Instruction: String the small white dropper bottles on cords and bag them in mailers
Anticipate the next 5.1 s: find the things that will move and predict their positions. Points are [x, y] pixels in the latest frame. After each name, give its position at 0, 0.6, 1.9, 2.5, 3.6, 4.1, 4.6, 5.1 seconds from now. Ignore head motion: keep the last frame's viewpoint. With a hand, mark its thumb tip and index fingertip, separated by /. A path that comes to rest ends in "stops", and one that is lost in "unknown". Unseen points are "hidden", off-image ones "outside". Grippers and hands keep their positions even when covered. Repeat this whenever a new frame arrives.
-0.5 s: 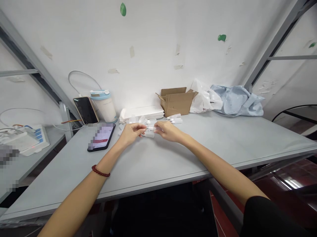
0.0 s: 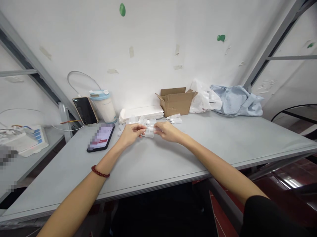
small white dropper bottle: hidden hidden hidden hidden [174, 120] [171, 121] [159, 126] [155, 127]
left hand: [147, 130]/[146, 130] [149, 132]/[148, 133] [146, 126]/[145, 129] [141, 127]/[140, 132] [145, 133]/[143, 130] [144, 129]/[143, 129] [144, 124]/[145, 125] [148, 128]/[146, 131]
right hand: [155, 132]/[154, 130] [156, 134]/[153, 132] [154, 130]/[152, 128] [152, 134]/[151, 129] [177, 122]/[175, 119] [173, 124]/[174, 125] [160, 128]/[159, 126] [158, 128]/[155, 125]

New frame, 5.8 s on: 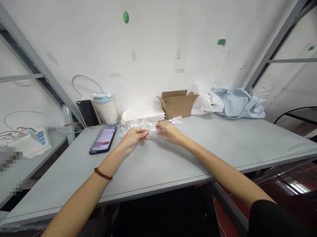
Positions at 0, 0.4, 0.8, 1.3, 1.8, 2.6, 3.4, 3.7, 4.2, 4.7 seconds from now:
left hand: [150, 133]/[149, 133] [151, 134]/[149, 135] [150, 135]/[148, 136] [150, 136]/[148, 137] [152, 131]/[148, 135] [151, 134]/[148, 139] [148, 130]/[146, 134] [152, 140]/[149, 144] stops
right hand: [158, 132]/[155, 129] [158, 133]/[155, 131] [157, 134]/[155, 134] [156, 135]/[154, 135] [157, 132]/[153, 130] [156, 135]/[152, 134] [155, 131]/[150, 128] [153, 125]/[150, 122] [164, 123]/[152, 117] [179, 117]/[174, 117]

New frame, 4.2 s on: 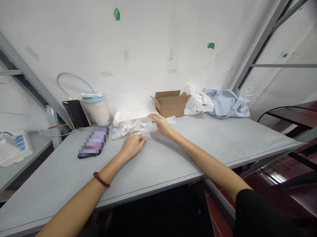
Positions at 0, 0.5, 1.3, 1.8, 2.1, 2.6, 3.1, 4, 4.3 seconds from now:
small white dropper bottle: hidden [169, 121] [158, 121] [150, 126] [150, 127] [147, 129] [147, 129] [145, 133] [145, 133]
left hand: [146, 139]/[143, 145] [146, 140]/[142, 144] [143, 128]/[143, 132] [145, 132]/[144, 133] [147, 133]/[145, 137] [144, 129]/[142, 134] [144, 130]/[142, 134] [146, 134]/[142, 140] [146, 134]/[143, 140]
right hand: [158, 124]/[146, 118] [172, 117]/[168, 117] [158, 122]/[157, 121] [154, 128]/[151, 127] [154, 128]/[151, 127] [152, 131]/[149, 130] [152, 131]/[149, 130] [151, 135]/[148, 136] [150, 136]/[147, 136]

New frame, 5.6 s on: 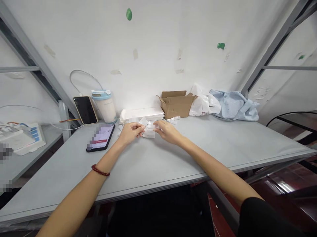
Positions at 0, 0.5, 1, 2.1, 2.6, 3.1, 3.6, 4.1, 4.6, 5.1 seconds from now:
small white dropper bottle: [172, 121] [172, 121] [172, 121] [161, 120] stops
left hand: [146, 127]/[144, 130] [142, 125]/[141, 127] [136, 126]/[137, 122] [150, 127]/[150, 127] [152, 130]/[150, 132] stops
right hand: [155, 129]/[153, 126] [169, 121]/[166, 119] [176, 123]/[173, 120] [164, 114]/[167, 123] stops

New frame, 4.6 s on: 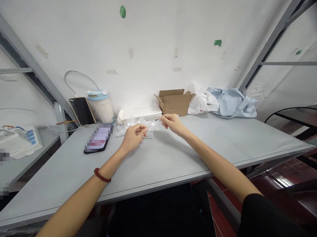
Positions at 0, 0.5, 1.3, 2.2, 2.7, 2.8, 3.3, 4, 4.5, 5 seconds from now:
small white dropper bottle: hidden hidden hidden hidden [175, 117] [175, 117] [172, 118] [171, 118] [157, 123] [152, 127]
left hand: [149, 129]/[147, 131] [149, 129]/[149, 131] [149, 130]/[148, 132] [148, 130]/[147, 129] [146, 130]/[146, 133] [147, 130]/[146, 133] [134, 124]/[135, 126] [136, 124]/[135, 126] [146, 128]/[146, 127] [147, 125]/[147, 129]
right hand: [159, 116]/[165, 125] [159, 115]/[166, 124] [158, 116]/[164, 125] [159, 117]/[160, 124] [156, 120]/[161, 131] [155, 121]/[160, 130] [175, 119]/[171, 116] [172, 119]/[170, 118] [157, 124]/[156, 123] [153, 129]/[152, 127]

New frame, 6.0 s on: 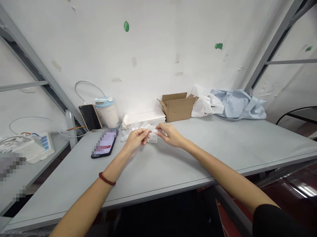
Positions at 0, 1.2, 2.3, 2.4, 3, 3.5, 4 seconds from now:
left hand: [151, 131]/[150, 135] [151, 131]/[152, 132] [139, 127]/[137, 131] [136, 126]/[135, 129] [140, 131]/[139, 129] [134, 129]/[136, 128] [132, 128]/[134, 127]
right hand: [157, 133]/[156, 132] [156, 132]/[156, 131] [159, 130]/[158, 125] [161, 129]/[159, 124] [160, 131]/[158, 129] [162, 123]/[159, 124] [159, 117]/[156, 118]

